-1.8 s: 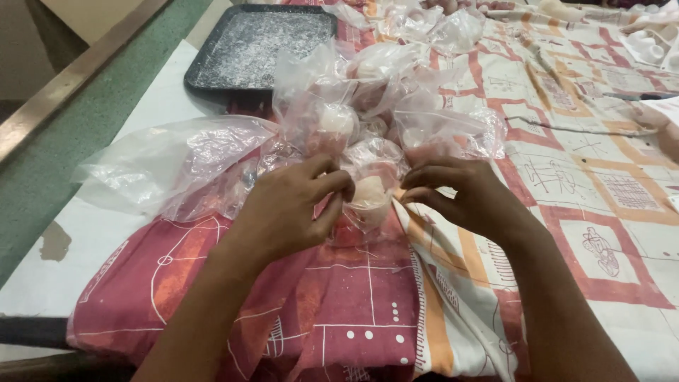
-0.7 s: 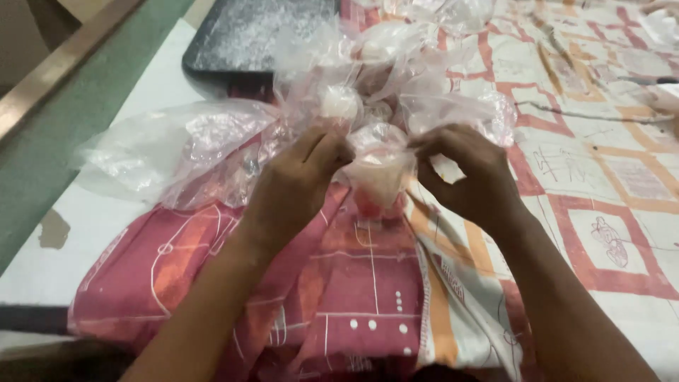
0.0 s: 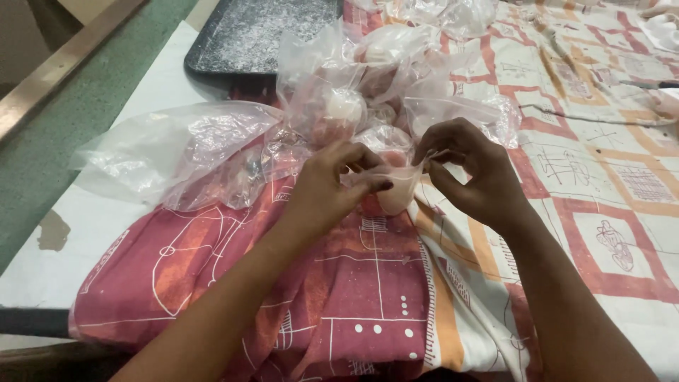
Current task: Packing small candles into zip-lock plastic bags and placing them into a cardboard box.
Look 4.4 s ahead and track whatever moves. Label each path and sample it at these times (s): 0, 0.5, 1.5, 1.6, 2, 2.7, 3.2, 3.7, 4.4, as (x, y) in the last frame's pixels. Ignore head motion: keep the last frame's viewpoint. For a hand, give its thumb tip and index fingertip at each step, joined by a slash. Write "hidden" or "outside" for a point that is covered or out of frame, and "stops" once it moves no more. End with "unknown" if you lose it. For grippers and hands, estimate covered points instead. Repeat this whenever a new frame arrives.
left hand: (387, 185)/(379, 166) (374, 168)/(373, 159) (385, 175)/(380, 165) (385, 175)/(381, 165) (387, 177)/(381, 162) (378, 162)/(376, 165) (377, 162)/(374, 160) (378, 165)/(376, 158) (383, 168)/(376, 157)
right hand: (427, 167)/(427, 141) (426, 165)/(421, 136) (411, 170)/(408, 158) (408, 172)/(406, 159) (403, 172)/(404, 166) (407, 170)/(411, 162) (406, 170)/(405, 164) (400, 170)/(400, 161) (402, 170)/(400, 159)

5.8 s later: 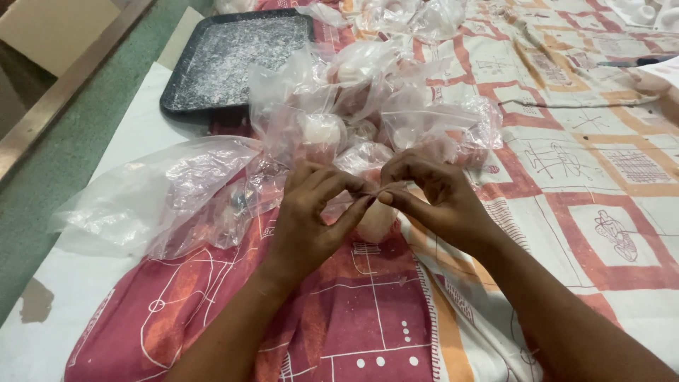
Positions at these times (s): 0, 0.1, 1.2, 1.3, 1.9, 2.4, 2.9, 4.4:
zip-lock bag with cream and red candle: (376, 216) (377, 217) (387, 207) (386, 209) (384, 214) (380, 211) (376, 215) (362, 212)
left hand: (367, 201)/(364, 189) (371, 203)/(368, 189) (369, 201)/(361, 190) (367, 200)/(358, 187) (366, 200)/(354, 187) (355, 195)/(349, 185) stops
right hand: (385, 201)/(384, 187) (386, 198)/(388, 187) (388, 200)/(398, 193) (391, 200)/(401, 191) (385, 200)/(386, 189) (387, 199)/(388, 189) (385, 202)/(388, 191) (394, 197)/(394, 184)

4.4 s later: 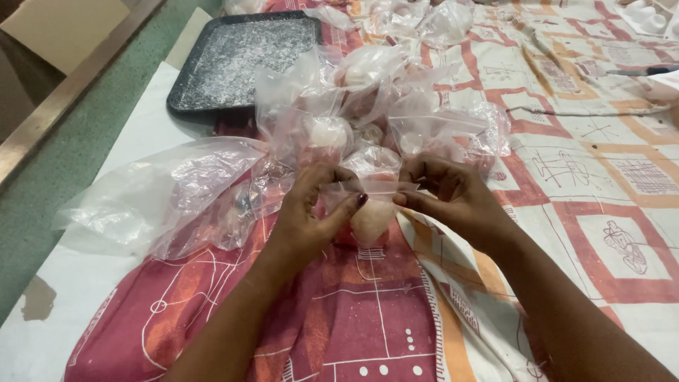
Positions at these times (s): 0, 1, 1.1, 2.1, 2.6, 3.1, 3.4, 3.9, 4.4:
left hand: (362, 204)/(355, 187) (349, 196)/(341, 191) (348, 194)/(339, 191) (355, 201)/(348, 185) (353, 199)/(351, 187) (358, 203)/(359, 193) (358, 203)/(359, 191) (362, 209)/(356, 188) (363, 212)/(353, 187)
right hand: (400, 202)/(400, 188) (400, 197)/(401, 188) (401, 197)/(404, 190) (385, 207)/(378, 186) (382, 204)/(371, 194) (380, 207)/(373, 194) (378, 207)/(374, 195) stops

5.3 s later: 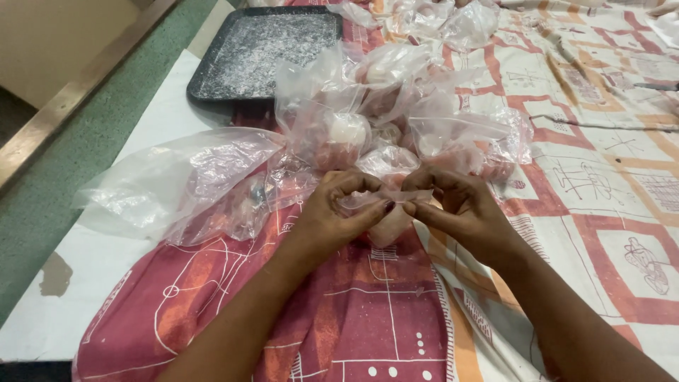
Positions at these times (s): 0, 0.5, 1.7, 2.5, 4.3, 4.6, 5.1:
zip-lock bag with cream and red candle: (386, 219) (383, 211) outside outside hidden hidden hidden
small zip-lock bag with little round candles: (388, 164) (388, 164) (388, 164) (388, 164) (388, 164) (367, 167) (321, 171)
left hand: (384, 210)/(378, 190) (372, 193)/(362, 188) outside/(229, 372) outside outside (275, 375)/(284, 352) (297, 223)/(281, 191)
right hand: (410, 208)/(403, 192) (418, 202)/(427, 198) (310, 335)/(308, 311) outside (228, 283)/(230, 261) (336, 175)/(329, 122) (337, 176)/(345, 156)

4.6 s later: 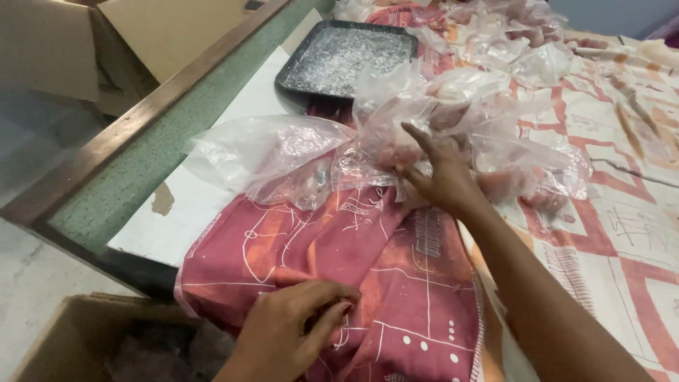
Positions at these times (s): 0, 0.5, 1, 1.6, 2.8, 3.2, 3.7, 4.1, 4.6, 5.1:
small zip-lock bag with little round candles: (411, 174) (393, 164) (408, 179) (408, 226) stops
larger zip-lock bag with white and pink candle: (395, 138) (395, 138) (404, 145) (409, 153) (418, 156) (424, 164) (421, 163) (431, 167) (436, 168) (442, 185)
left hand: (342, 310)/(349, 295) (369, 200)/(360, 172) (388, 156)/(381, 143) (396, 162)/(396, 146) (393, 159)/(395, 144) (401, 166)/(407, 174) (389, 150)/(395, 161) (400, 160)/(405, 165) (394, 150)/(406, 160) (387, 137)/(401, 144)
right hand: (401, 170)/(405, 124) (402, 171)/(412, 155) (460, 154)/(439, 143) (458, 129)/(440, 133) (439, 158)/(438, 135) (446, 140)/(441, 150) (422, 166)/(412, 159) (462, 125)/(447, 141) (470, 144)/(460, 146) (452, 233)/(462, 199)

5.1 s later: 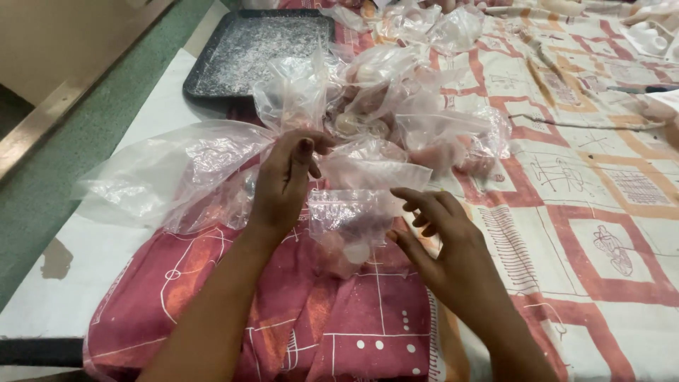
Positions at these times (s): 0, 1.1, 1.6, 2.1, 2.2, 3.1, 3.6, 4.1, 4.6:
small zip-lock bag with little round candles: (348, 231) (377, 284) (382, 300) stops
left hand: (305, 139)/(325, 142) (351, 271)/(358, 254) (347, 268)/(355, 252) (354, 267)/(355, 265) (363, 273)/(356, 265) (355, 273)/(358, 265) (360, 270)/(360, 257) (344, 270)/(355, 255) (348, 267)/(357, 257)
right hand: (393, 231)/(397, 193) (410, 282)/(405, 256) (432, 269)/(425, 254) (438, 265)/(419, 264) (420, 269)/(416, 260) (421, 270)/(418, 263) (422, 265)/(419, 257) (426, 276)/(417, 265) (428, 271)/(423, 268)

